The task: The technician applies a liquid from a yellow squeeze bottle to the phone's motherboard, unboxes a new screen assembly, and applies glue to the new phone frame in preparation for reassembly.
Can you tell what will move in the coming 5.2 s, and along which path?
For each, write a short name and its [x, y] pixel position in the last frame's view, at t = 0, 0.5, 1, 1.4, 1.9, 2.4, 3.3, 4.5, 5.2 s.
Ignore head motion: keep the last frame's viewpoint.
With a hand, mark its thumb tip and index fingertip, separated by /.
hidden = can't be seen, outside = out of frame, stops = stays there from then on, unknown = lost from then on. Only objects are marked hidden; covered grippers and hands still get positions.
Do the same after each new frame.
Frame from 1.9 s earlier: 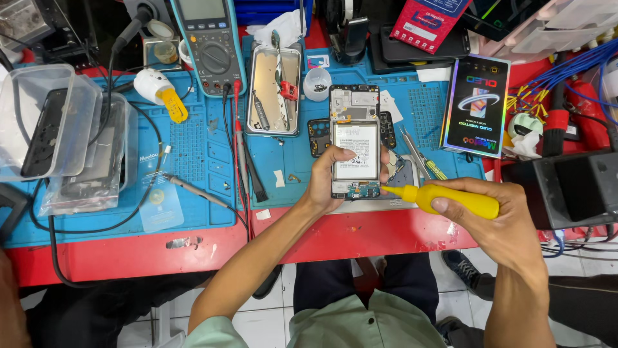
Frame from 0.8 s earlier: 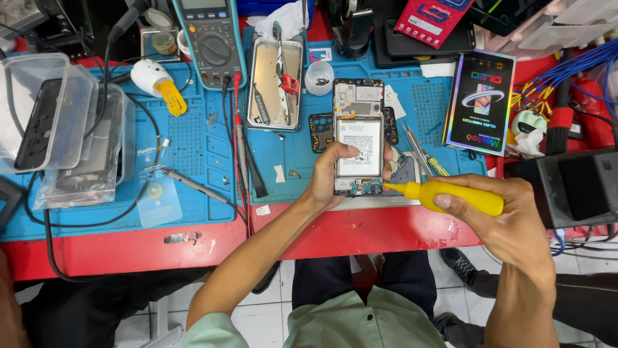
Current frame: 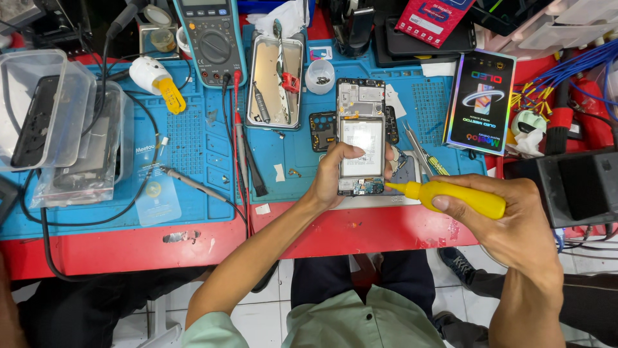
yellow squeeze bottle: [457, 199] [457, 200] [482, 201] [453, 92] [319, 6] [318, 11] [324, 9] stops
metal tweezers: [419, 151] [419, 151] [419, 151] [419, 151] [419, 151] [419, 151] [419, 151] [426, 143] [497, 161]
left hand: [360, 149]/[385, 134] [359, 148]/[384, 134] [354, 144]/[382, 134] [361, 149]/[387, 136] [365, 150]/[391, 139] [364, 151]/[390, 140] [376, 151]/[388, 142] [353, 144]/[384, 137] [353, 142]/[382, 127]
right hand: [436, 203]/[435, 184] [436, 203]/[434, 184] [486, 197]/[465, 182] [444, 111]/[458, 77] [318, 23]/outside outside [388, 192]/[389, 187] [425, 146]/[427, 146] [503, 145]/[492, 135]

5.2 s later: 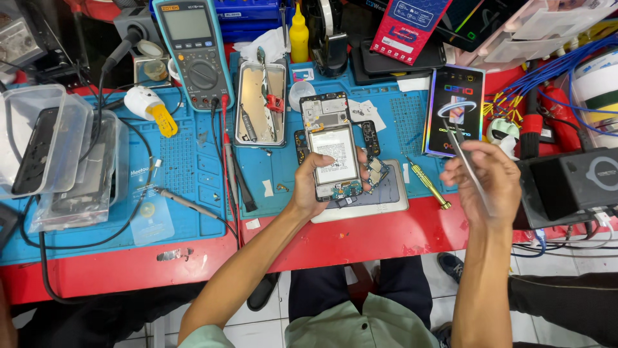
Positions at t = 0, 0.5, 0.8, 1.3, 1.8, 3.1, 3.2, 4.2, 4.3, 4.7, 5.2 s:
metal tweezers: [469, 169] [462, 204] [425, 224] [405, 232] [392, 239] [363, 243] [363, 242] [366, 241] [384, 240] [423, 225] [420, 222]
left hand: [330, 158]/[357, 143] [330, 157]/[355, 142] [331, 156]/[356, 145] [332, 156]/[354, 146] [330, 156]/[354, 146] [325, 155]/[352, 150] [325, 156]/[352, 153] [317, 152]/[349, 145] [315, 147]/[351, 141] [326, 158]/[363, 145] [328, 162]/[368, 150]
right hand: [472, 154]/[461, 145] [460, 184]/[437, 182] [399, 212]/[396, 195] [378, 218]/[363, 205] [368, 223]/[354, 209] [347, 224]/[341, 214] [345, 227]/[339, 213] [346, 230]/[334, 222] [363, 227]/[349, 219] [385, 209]/[379, 199] [384, 206]/[373, 198]

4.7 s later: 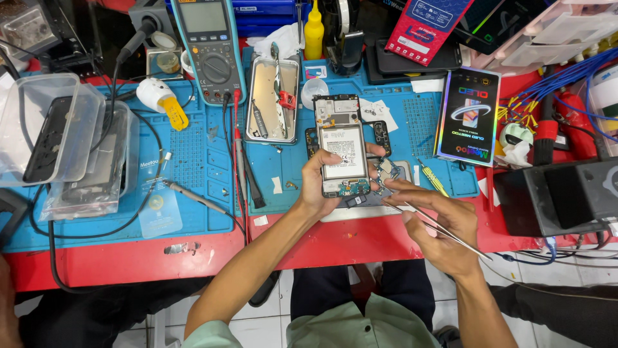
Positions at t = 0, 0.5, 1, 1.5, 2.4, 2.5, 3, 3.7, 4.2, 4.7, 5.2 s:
opened phone frame with battery: [342, 145] [344, 146] [347, 148] [353, 152] [343, 148] [343, 148] [344, 149] [344, 149] [343, 150] [341, 143] [349, 155]
metal tweezers: [436, 227] [434, 224] [436, 221] [435, 211] [402, 240] [403, 239] [398, 241] [391, 240] [387, 241] [401, 217] [398, 217]
left hand: [339, 157]/[376, 145] [341, 160]/[381, 150] [342, 160]/[384, 151] [352, 164]/[387, 161] [336, 151]/[374, 146] [337, 151]/[374, 145] [338, 150]/[377, 147] [336, 149]/[376, 145] [336, 150]/[375, 146] [336, 148]/[362, 139] [348, 159]/[375, 151]
right hand: [398, 210]/[392, 200] [397, 207]/[386, 198] [396, 209]/[383, 200] [396, 210]/[377, 203] [379, 215]/[371, 205] [381, 215]/[371, 206] [378, 216]/[369, 206] [374, 216]/[367, 207] [370, 220]/[366, 207] [362, 207]/[372, 192] [369, 204]/[369, 199]

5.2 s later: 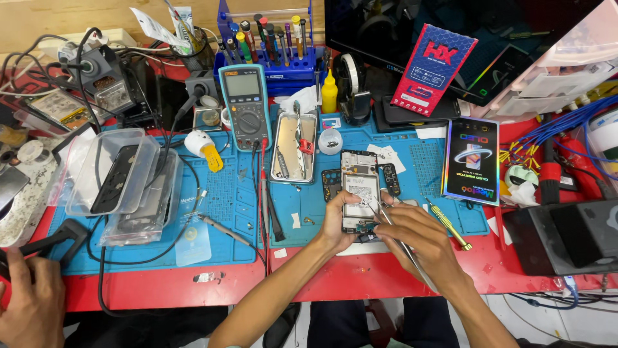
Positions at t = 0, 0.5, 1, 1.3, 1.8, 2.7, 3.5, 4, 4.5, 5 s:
opened phone frame with battery: [360, 192] [360, 190] [353, 182] [353, 181] [357, 182] [361, 186] [359, 186] [368, 188] [366, 188] [357, 181]
metal tweezers: [402, 246] [408, 253] [431, 239] [424, 242] [421, 225] [416, 193] stops
small teal charging circuit board: [367, 228] [387, 228] [407, 211] [404, 216] [401, 223] stops
left hand: [359, 196]/[383, 189] [357, 195]/[381, 186] [348, 189]/[382, 182] [357, 192]/[381, 182] [368, 198]/[385, 186] [370, 192]/[387, 185] [372, 199]/[392, 188] [386, 232]/[392, 195] [383, 223]/[391, 195] [377, 199]/[385, 181]
right hand: [378, 236]/[377, 230] [383, 244]/[386, 242] [418, 218]/[413, 221] [405, 229]/[403, 227] [397, 244]/[425, 190] [374, 234]/[374, 224] [393, 236]/[390, 231] [420, 233]/[420, 228] [486, 263]/[456, 252] [453, 235]/[453, 231]

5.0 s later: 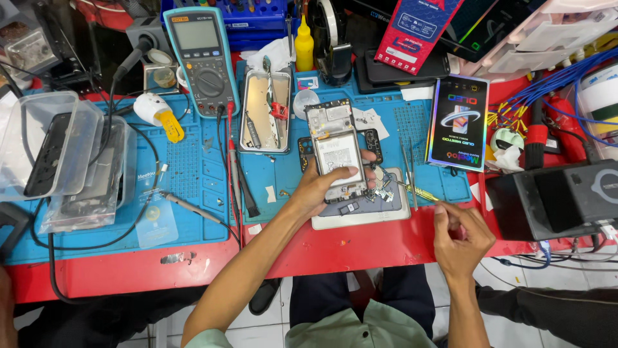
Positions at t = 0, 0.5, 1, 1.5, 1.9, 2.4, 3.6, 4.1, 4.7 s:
opened phone frame with battery: [336, 151] [325, 141] [315, 136] [324, 141] [325, 142] [325, 143] [326, 150] stops
left hand: [359, 171]/[367, 150] [346, 153]/[352, 129] [334, 140]/[345, 130] [342, 148]/[354, 140] [342, 144]/[360, 149] [329, 138]/[363, 143] [303, 142]/[366, 152] [300, 141]/[372, 158] [303, 140]/[367, 145]
right hand: [438, 205]/[438, 201] [418, 186]/[420, 180] [381, 198]/[374, 170] [422, 186]/[426, 171] [409, 185]/[410, 172] [410, 187]/[411, 175] [379, 214]/[376, 204] [385, 212]/[384, 202] [380, 218]/[380, 207]

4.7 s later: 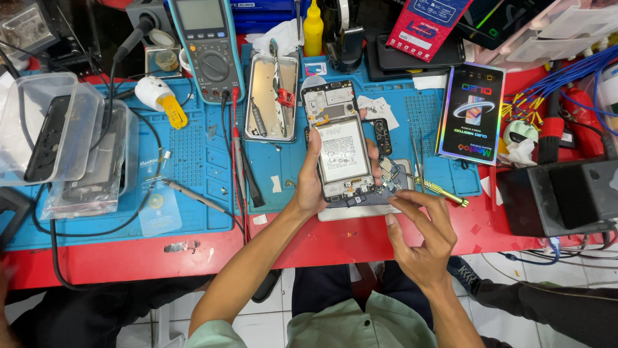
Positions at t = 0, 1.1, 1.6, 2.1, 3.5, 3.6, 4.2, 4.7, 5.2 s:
opened phone frame with battery: [338, 140] [343, 146] [350, 148] [351, 149] [358, 157] [358, 158] [363, 163] [366, 164] [369, 167]
yellow squeeze bottle: [313, 31] [313, 31] [313, 31] [313, 31] [312, 22] [323, 9] [454, 190] [432, 193] [452, 192]
left hand: [312, 128]/[379, 135] [324, 146]/[360, 140] [336, 146]/[370, 145] [362, 150]/[392, 159] [374, 164]/[385, 138] [375, 165]/[386, 139] [380, 176]/[394, 144] [384, 181]/[398, 166] [385, 181]/[399, 154]
right hand: [389, 211]/[389, 199] [368, 193]/[376, 180] [371, 189]/[376, 178] [424, 177]/[427, 169] [308, 24]/[326, 4] [327, 13]/outside [438, 202]/[458, 173] [412, 198]/[427, 167] [425, 198]/[438, 164]

